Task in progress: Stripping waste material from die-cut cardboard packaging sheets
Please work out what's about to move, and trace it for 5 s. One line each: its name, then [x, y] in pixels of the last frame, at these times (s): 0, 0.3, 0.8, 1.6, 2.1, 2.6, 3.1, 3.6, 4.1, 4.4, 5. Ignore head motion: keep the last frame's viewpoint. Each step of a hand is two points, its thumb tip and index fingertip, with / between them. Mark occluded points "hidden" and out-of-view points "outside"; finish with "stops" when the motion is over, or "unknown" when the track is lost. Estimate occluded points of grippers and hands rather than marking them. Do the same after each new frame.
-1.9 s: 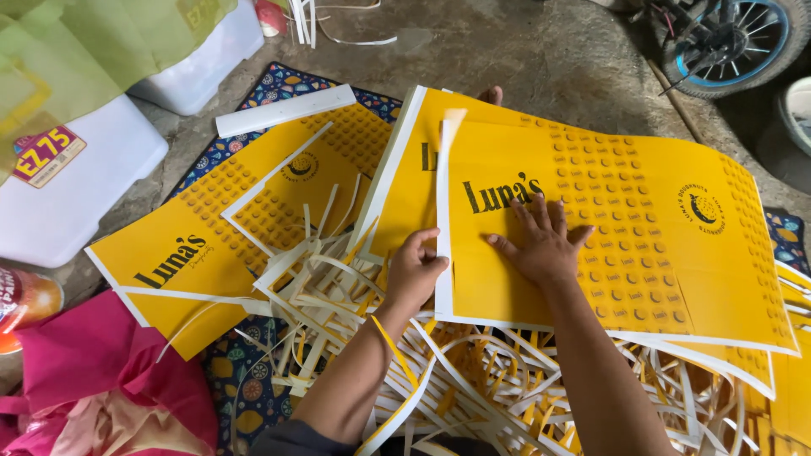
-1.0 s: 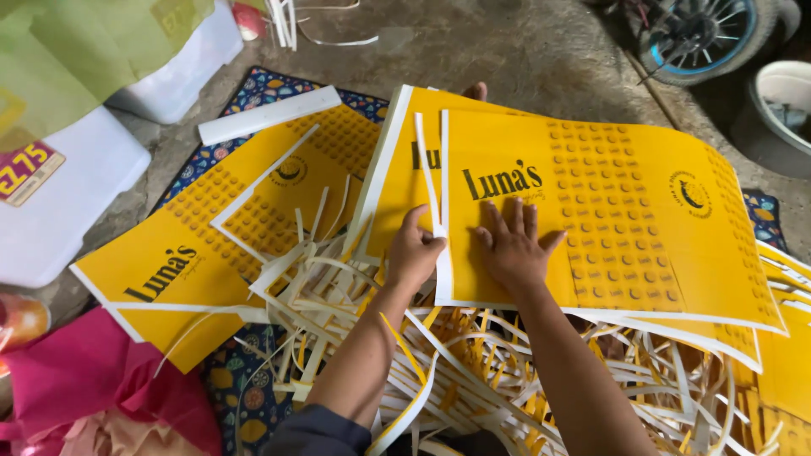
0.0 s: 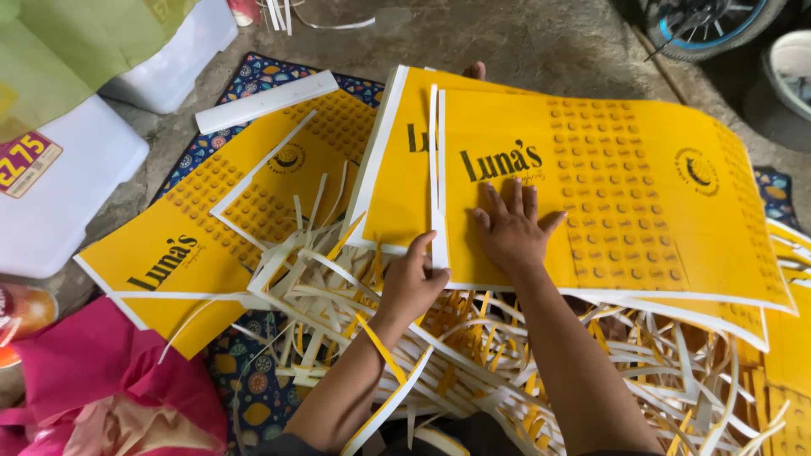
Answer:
yellow Luna's cardboard sheet: [603, 196] [602, 198] [602, 199] [601, 193] [603, 194] [606, 196] [609, 208] [593, 182] [582, 182] [583, 181] [589, 222]
white cardboard edge strip: [438, 247] [437, 250] [520, 290] [506, 287] [505, 289] [531, 294] [569, 314] [561, 294] [561, 289] [566, 289] [552, 321]
left hand: [444, 270]/[435, 233] [443, 278]/[437, 240] [497, 209]/[497, 174] [512, 223]/[512, 186] [514, 224]/[514, 185] [523, 237]/[513, 187] [517, 248]/[508, 195] [535, 237]/[513, 191] [535, 234]/[510, 190] [540, 236]/[511, 186] [475, 249]/[481, 193]
right hand: [478, 206]/[488, 185] [477, 208]/[488, 185] [457, 309]/[446, 314] [451, 283]/[438, 292] [457, 288]/[443, 296] [501, 293]/[487, 302] [570, 308]/[553, 319] [472, 307]/[461, 320] [479, 311]/[465, 320] [478, 319]/[461, 330] [547, 334]/[524, 330]

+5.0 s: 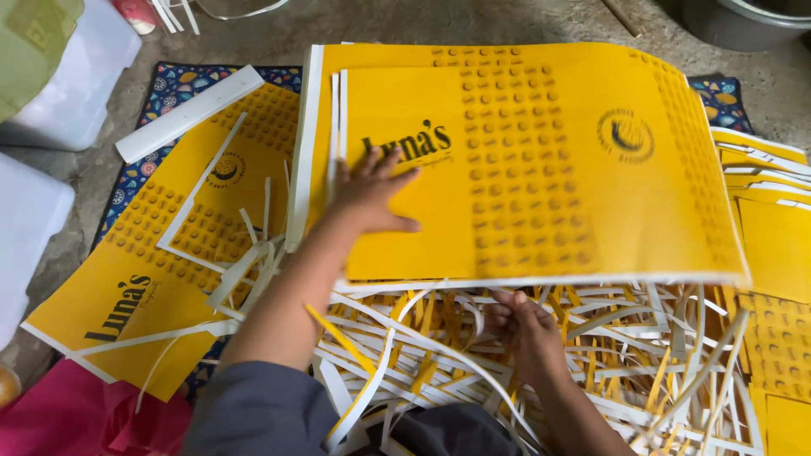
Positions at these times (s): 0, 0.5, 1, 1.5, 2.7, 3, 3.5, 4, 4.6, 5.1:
yellow Luna's cardboard sheet: [532, 175] [528, 191] [517, 196] [516, 195] [449, 187] [447, 179] [425, 172] [427, 172] [429, 171] [411, 172]
white cardboard edge strip: [520, 281] [523, 307] [520, 314] [516, 319] [486, 333] [530, 336] [533, 367] [532, 369] [532, 386] [524, 352]
left hand: [423, 229]/[420, 167] [521, 195]/[502, 150] [497, 200]/[483, 152] [489, 198]/[474, 152] [615, 225]/[598, 174] [591, 226]/[581, 174] [529, 227]/[537, 177] [527, 228]/[533, 177] [520, 237]/[534, 186] [526, 200]/[492, 154]
right hand: [516, 296]/[495, 296] [493, 307]/[482, 315] [545, 306]/[532, 324] [523, 317]/[508, 322] [559, 340]/[543, 348] [596, 349]/[574, 359] [592, 356]/[553, 364] [553, 367]/[537, 369] [555, 384]/[544, 394] [562, 341]/[540, 354]

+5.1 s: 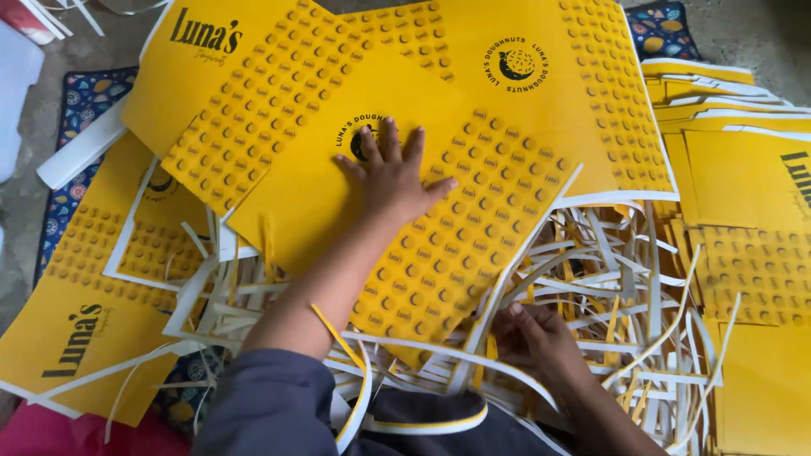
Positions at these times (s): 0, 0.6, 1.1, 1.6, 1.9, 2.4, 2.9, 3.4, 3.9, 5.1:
yellow Luna's cardboard sheet: [332, 158] [359, 142] [358, 138] [355, 138] [354, 135] [332, 137] [415, 144] [783, 285] [804, 324] [737, 230]
yellow Luna's cardboard sheet: [482, 70] [482, 70] [482, 70] [482, 70] [482, 70] [482, 70] [482, 70] [482, 70] [482, 70] [381, 154]
white cardboard edge strip: [482, 323] [462, 306] [465, 310] [473, 299] [476, 314] [443, 379] hidden hidden hidden hidden
left hand: [454, 171]/[418, 125] [460, 188]/[444, 135] [457, 191]/[443, 135] [454, 191]/[442, 136] [455, 189]/[443, 136] [468, 169]/[439, 122] [526, 190]/[515, 130] [545, 249]/[559, 200] [548, 246]/[555, 194] [327, 249]/[324, 214]
right hand: [514, 307]/[496, 323] [491, 280]/[486, 298] [502, 283]/[495, 301] [559, 234]/[552, 243] [573, 245]/[565, 254] [552, 273]/[556, 258] [594, 288]/[602, 278] outside outside [725, 296]/[747, 277]

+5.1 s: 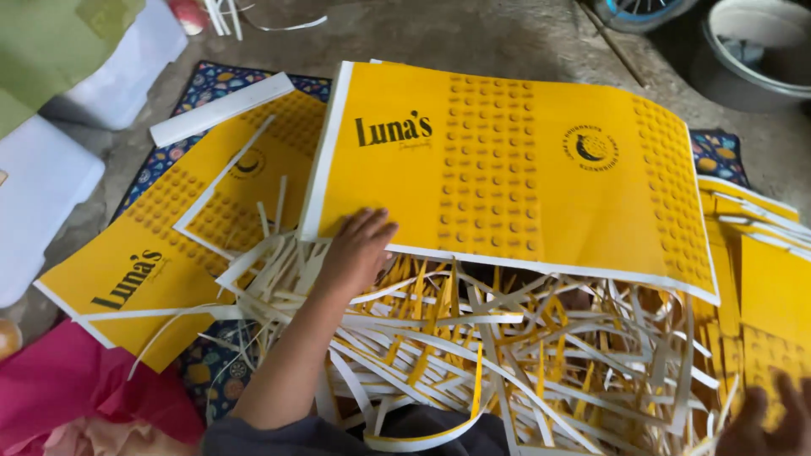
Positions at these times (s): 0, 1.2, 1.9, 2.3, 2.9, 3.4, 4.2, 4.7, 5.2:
yellow Luna's cardboard sheet: [507, 175] [499, 157] [517, 181] [519, 181] [518, 178] [509, 174] [515, 177] [514, 181] [520, 187]
white cardboard edge strip: hidden hidden [383, 236] [384, 234] [386, 235] [381, 235] [377, 232] [366, 220] [363, 217]
left hand: [388, 255]/[396, 224] [403, 248]/[407, 234] [355, 150]/[333, 123] [348, 127]/[344, 120] [348, 133]/[350, 139] [336, 134]/[344, 138] [315, 132]/[325, 134] [356, 161]/[345, 157] [351, 193]/[338, 175]
right hand: [753, 393]/[777, 378] [608, 224]/[586, 222] [546, 227]/[537, 211] [507, 222]/[500, 203] [401, 184]/[405, 155] [392, 184]/[398, 156] [395, 179]/[402, 153] [394, 174]/[408, 150] [397, 172]/[410, 151]

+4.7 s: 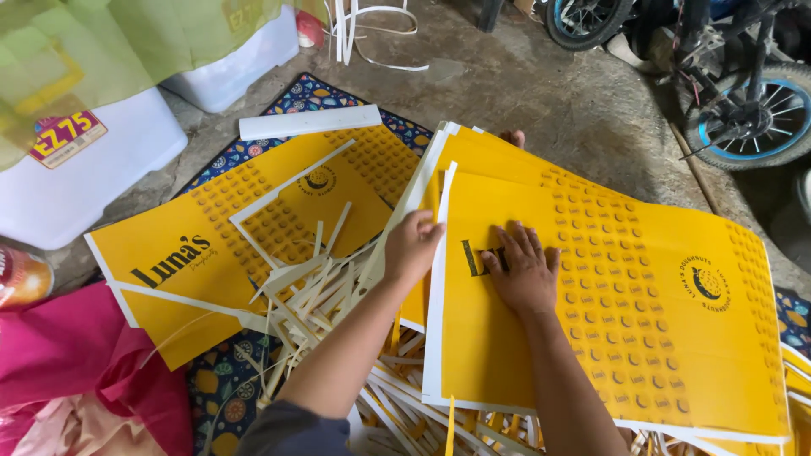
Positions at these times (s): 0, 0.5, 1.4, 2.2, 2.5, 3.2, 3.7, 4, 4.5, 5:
yellow Luna's cardboard sheet: [608, 301] [614, 310] [609, 310] [617, 310] [620, 307] [621, 308] [617, 291] [609, 287] stops
white cardboard edge strip: [436, 285] [433, 280] [426, 318] [426, 298] [429, 295] [432, 301] [434, 354] [457, 372] [471, 372] [471, 373]
left hand: [448, 226]/[434, 217] [433, 256]/[423, 232] [417, 318]/[397, 272] [414, 334]/[403, 314] [419, 328]/[405, 306] [423, 336]/[411, 310] [523, 281]/[524, 239] [521, 295]/[521, 252] stops
right hand: [480, 250]/[497, 229] [484, 250]/[499, 230] [494, 243]/[509, 224] [488, 297]/[499, 265] [490, 288]/[503, 259] [492, 290]/[501, 257] [450, 392]/[429, 408] [446, 370]/[426, 381] [457, 366]/[434, 378] [446, 366]/[429, 367]

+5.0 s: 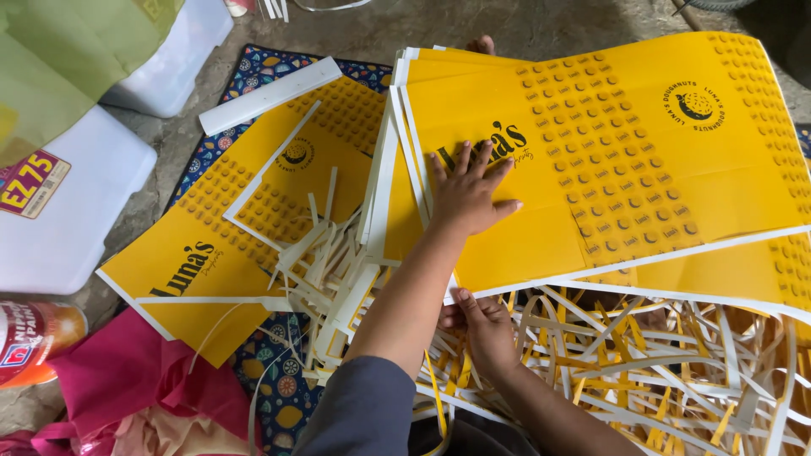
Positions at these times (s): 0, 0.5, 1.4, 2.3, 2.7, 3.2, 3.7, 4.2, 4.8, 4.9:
yellow Luna's cardboard sheet: [611, 165] [608, 167] [610, 184] [623, 213] [615, 215] [617, 205] [618, 205] [617, 204] [546, 197] [540, 195]
white cardboard edge strip: [488, 293] [490, 293] [525, 297] [565, 317] [581, 328] [602, 327] [621, 330] [610, 342] [624, 355] [623, 354]
left hand: [522, 200]/[511, 158] [521, 202]/[511, 161] [510, 216]/[508, 169] [566, 213]/[558, 164] [557, 209]/[550, 169] [622, 249]/[627, 196] [618, 250]/[624, 198] [620, 248]/[623, 197] [570, 223]/[591, 184] [646, 250]/[655, 203]
right hand: [462, 293]/[447, 298] [462, 295]/[447, 300] [522, 306]/[497, 314] [552, 336]/[532, 325] [591, 332]/[575, 334] [605, 333]/[597, 346] [617, 327]/[610, 331] [596, 336]/[581, 350] [626, 360]/[619, 377] [623, 353]/[599, 359]

